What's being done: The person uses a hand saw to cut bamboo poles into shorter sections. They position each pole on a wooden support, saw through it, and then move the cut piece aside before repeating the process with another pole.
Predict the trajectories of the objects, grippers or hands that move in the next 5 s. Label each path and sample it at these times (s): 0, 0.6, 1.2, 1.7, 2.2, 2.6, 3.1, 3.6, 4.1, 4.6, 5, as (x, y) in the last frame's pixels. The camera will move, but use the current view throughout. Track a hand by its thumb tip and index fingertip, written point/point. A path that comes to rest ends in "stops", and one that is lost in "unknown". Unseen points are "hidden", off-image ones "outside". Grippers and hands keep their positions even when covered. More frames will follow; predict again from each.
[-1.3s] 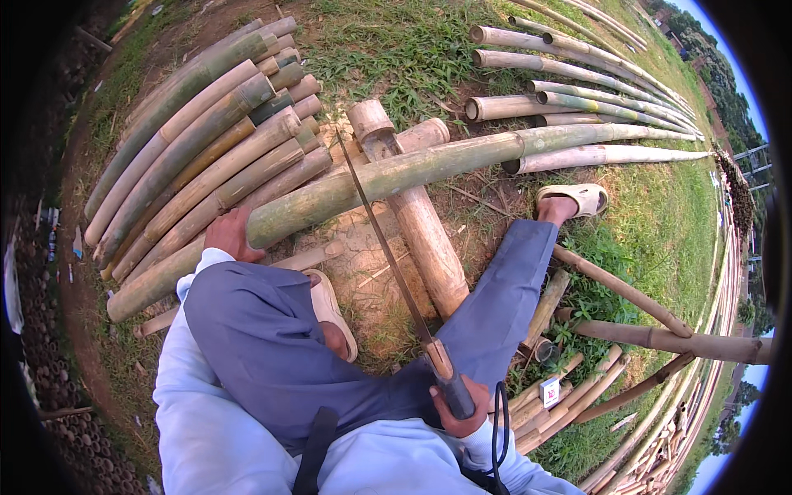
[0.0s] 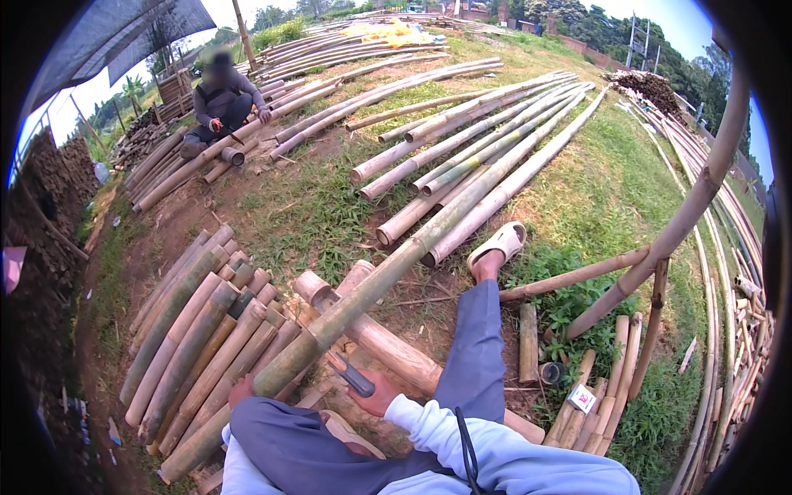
left hand: (255, 390)/(249, 380) (257, 390)/(250, 381) (256, 392)/(251, 382) (257, 391)/(251, 382) (259, 392)/(251, 382) (271, 406)/(250, 380) (268, 406)/(248, 379) (268, 406)/(248, 381) (269, 405)/(249, 379) (269, 405)/(250, 380) (234, 390)/(240, 379)

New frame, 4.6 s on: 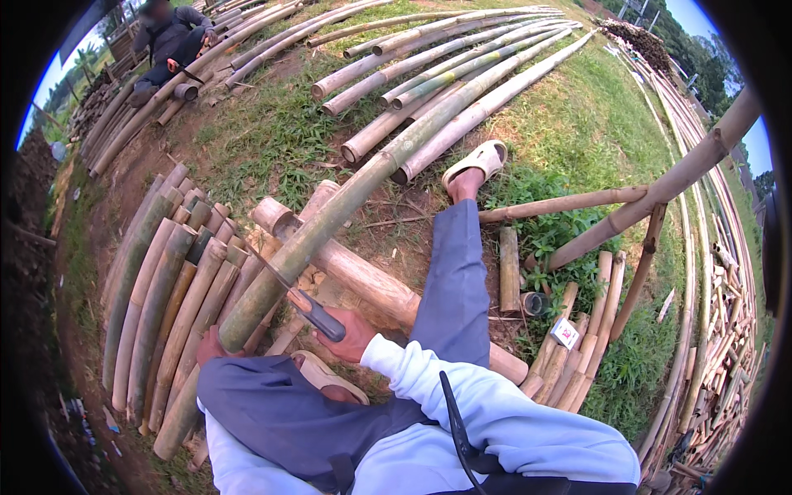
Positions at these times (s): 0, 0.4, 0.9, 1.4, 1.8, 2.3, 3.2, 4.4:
left hand: (241, 354)/(218, 330) (200, 348)/(206, 333) (214, 332)/(176, 287) (202, 276)/(159, 240) (154, 285)/(142, 234) (253, 346)/(248, 334) (224, 326)/(222, 323) (197, 300)/(157, 266)

